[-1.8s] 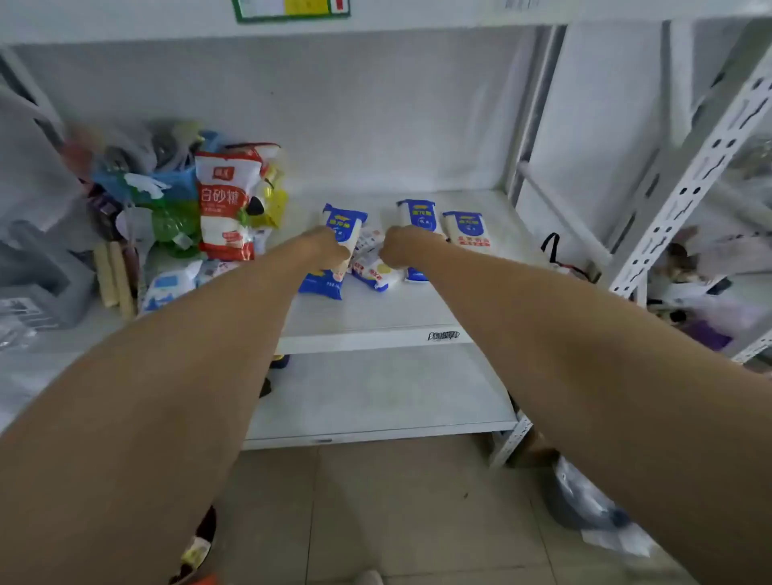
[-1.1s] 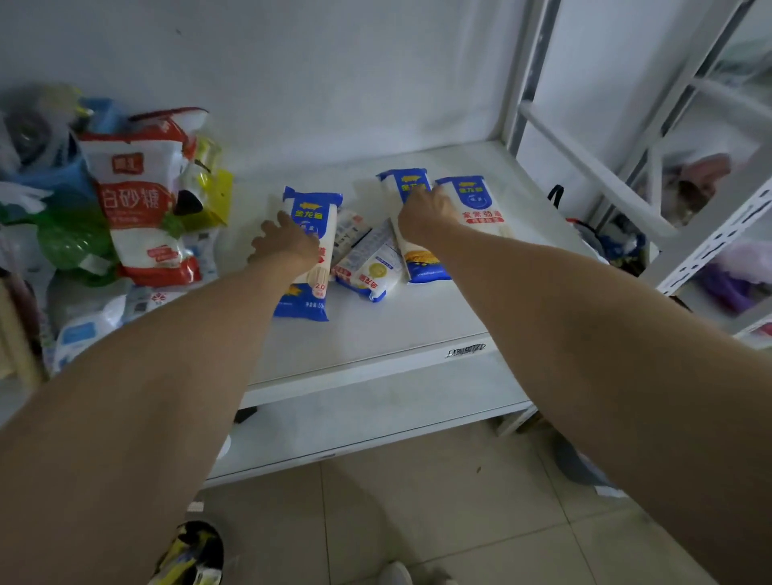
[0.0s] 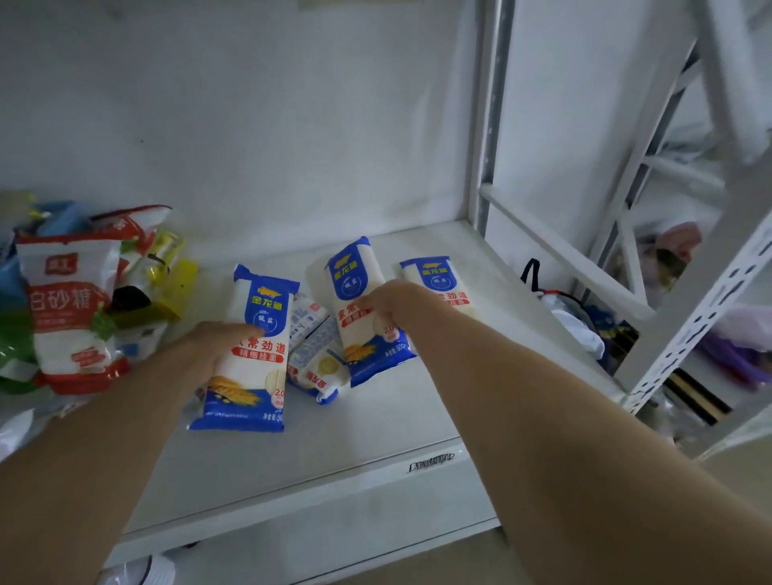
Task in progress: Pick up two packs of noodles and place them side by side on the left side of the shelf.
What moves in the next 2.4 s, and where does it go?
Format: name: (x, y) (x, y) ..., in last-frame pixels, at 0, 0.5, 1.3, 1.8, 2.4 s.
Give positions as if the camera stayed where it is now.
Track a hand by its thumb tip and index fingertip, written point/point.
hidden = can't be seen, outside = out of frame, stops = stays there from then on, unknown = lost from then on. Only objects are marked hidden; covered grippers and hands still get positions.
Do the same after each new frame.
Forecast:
blue and white noodle pack: (255, 349) (230, 279) (211, 242) (215, 230) (213, 229)
blue and white noodle pack: (363, 310) (307, 247) (269, 221) stops
left hand: (265, 334)/(251, 337) (238, 272)/(227, 270) (212, 238)/(208, 231) (213, 235)/(208, 223) (222, 240)/(192, 221)
right hand: (353, 304)/(374, 305) (305, 243)/(320, 247) (270, 222)/(279, 220) (273, 219)/(279, 221) (278, 225)/(300, 218)

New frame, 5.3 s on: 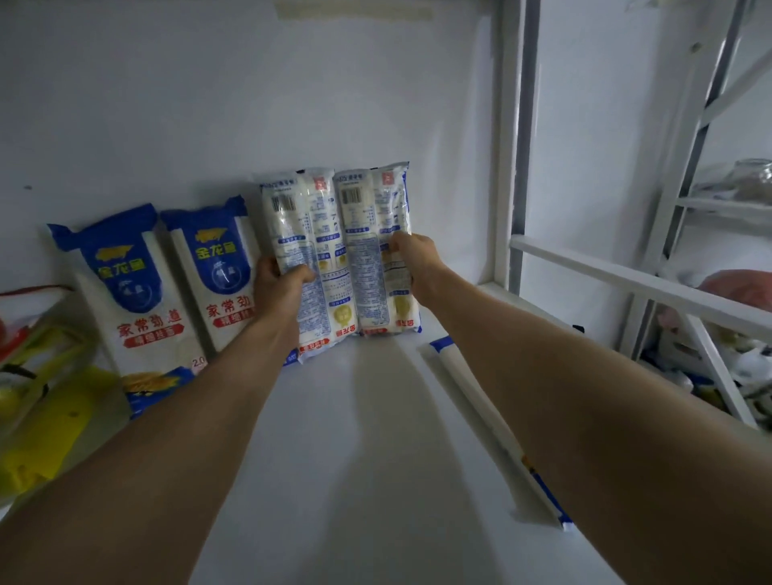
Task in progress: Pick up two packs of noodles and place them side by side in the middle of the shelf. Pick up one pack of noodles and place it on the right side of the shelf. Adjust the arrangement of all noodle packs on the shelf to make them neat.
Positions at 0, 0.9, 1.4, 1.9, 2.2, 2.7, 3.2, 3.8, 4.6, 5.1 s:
blue and white noodle pack: (492, 416) (492, 416) (541, 410) (517, 360) (474, 258) (453, 234) stops
left hand: (314, 276)/(298, 251) (368, 312)/(356, 271) (499, 387)/(486, 393) (500, 356)/(488, 344) (457, 275)/(464, 256) (436, 251)/(444, 233) (453, 268)/(451, 238) (337, 270)/(341, 271) (242, 359)/(235, 340) (135, 366)/(80, 353)
right hand: (391, 250)/(384, 250) (408, 268)/(416, 260) (526, 358)/(566, 381) (502, 336)/(525, 343) (485, 250)/(488, 249) (473, 227)/(470, 225) (468, 241)/(474, 229) (381, 262)/(377, 268) (312, 316)/(315, 310) (176, 362)/(184, 352)

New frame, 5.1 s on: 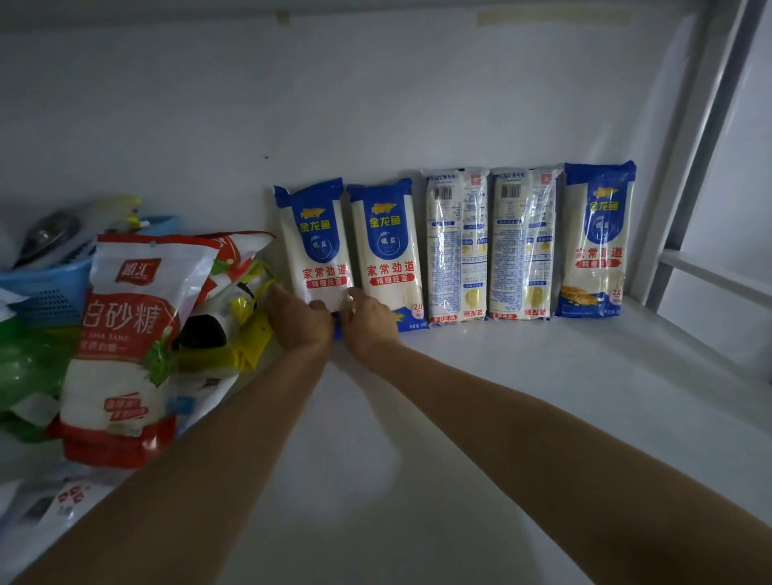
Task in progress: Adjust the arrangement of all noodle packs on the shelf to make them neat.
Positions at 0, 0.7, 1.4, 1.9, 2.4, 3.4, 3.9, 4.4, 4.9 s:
blue and white noodle pack: (456, 246) (456, 246) (456, 246) (456, 246) (458, 241) (487, 248) (473, 242) (499, 229) (484, 240)
left hand: (314, 302)/(280, 285) (314, 300)/(297, 285) (380, 287)/(372, 271) (413, 278)/(406, 252) (454, 265)/(422, 251) (476, 280)/(458, 271) (439, 239)/(445, 211) (446, 238)/(399, 204) (455, 267)/(446, 265)
right hand: (344, 306)/(347, 300) (344, 301)/(346, 296) (404, 311)/(408, 298) (464, 275)/(464, 261) (477, 257)/(478, 237) (488, 238)/(485, 237) (466, 258)/(485, 219) (485, 237)/(498, 228) (464, 263)/(485, 254)

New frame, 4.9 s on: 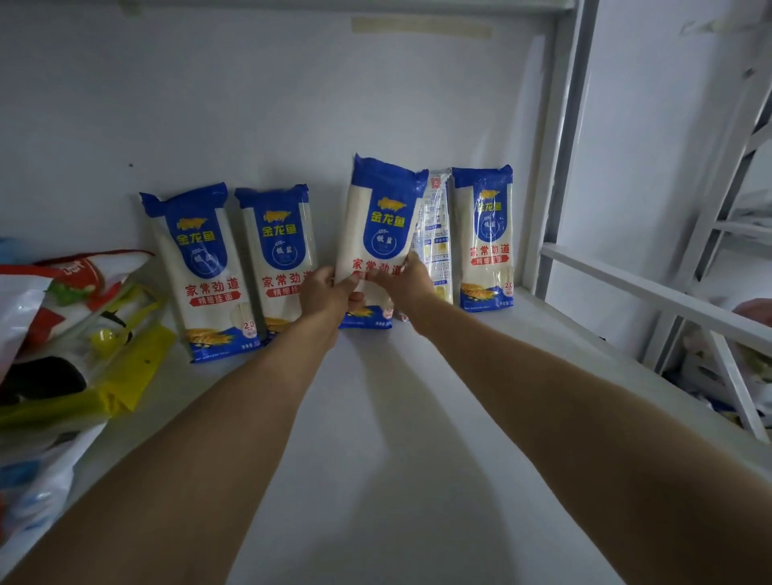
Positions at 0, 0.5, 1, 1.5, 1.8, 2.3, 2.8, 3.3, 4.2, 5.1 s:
blue and white noodle pack: (378, 245) (360, 253) stops
blue and white noodle pack: (433, 241) (433, 241) (433, 241) (433, 239) (451, 241) (458, 239) (448, 222) (447, 229) (464, 234) (441, 243)
left hand: (355, 273)/(349, 271) (349, 279)/(348, 281) (402, 279)/(387, 247) (434, 266)/(395, 247) (412, 254)/(420, 263) (401, 249)/(420, 259) (432, 225)/(423, 238) (405, 239)/(399, 232) (440, 291)/(431, 261) (432, 278)/(414, 275)
right hand: (363, 269)/(386, 258) (385, 270)/(384, 258) (437, 249)/(454, 234) (442, 257)/(450, 254) (456, 259)/(454, 261) (458, 249)/(459, 270) (436, 261)/(431, 259) (429, 313)/(429, 296) (450, 262)/(424, 267) (440, 231)/(439, 228)

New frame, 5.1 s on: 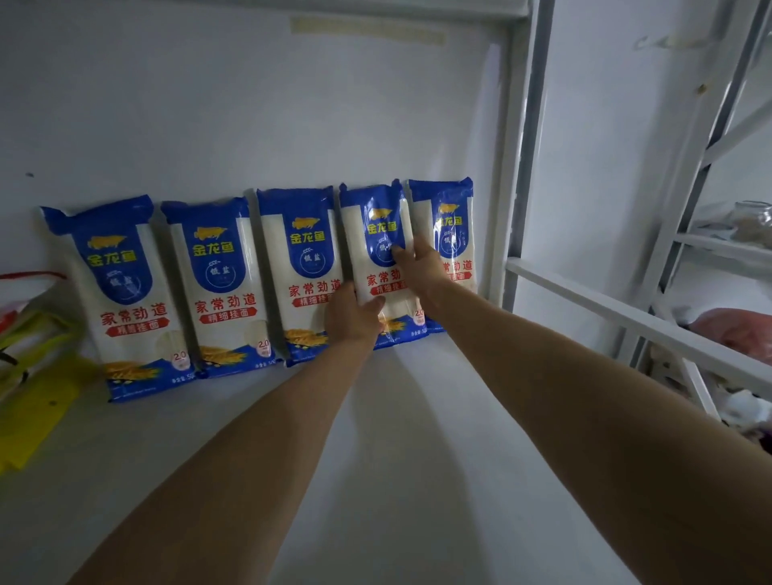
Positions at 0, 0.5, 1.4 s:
left hand: (389, 298)/(371, 294) (388, 309)/(369, 300) (395, 341)/(379, 317)
right hand: (396, 247)/(396, 243) (403, 303)/(416, 270) (458, 311)/(461, 288)

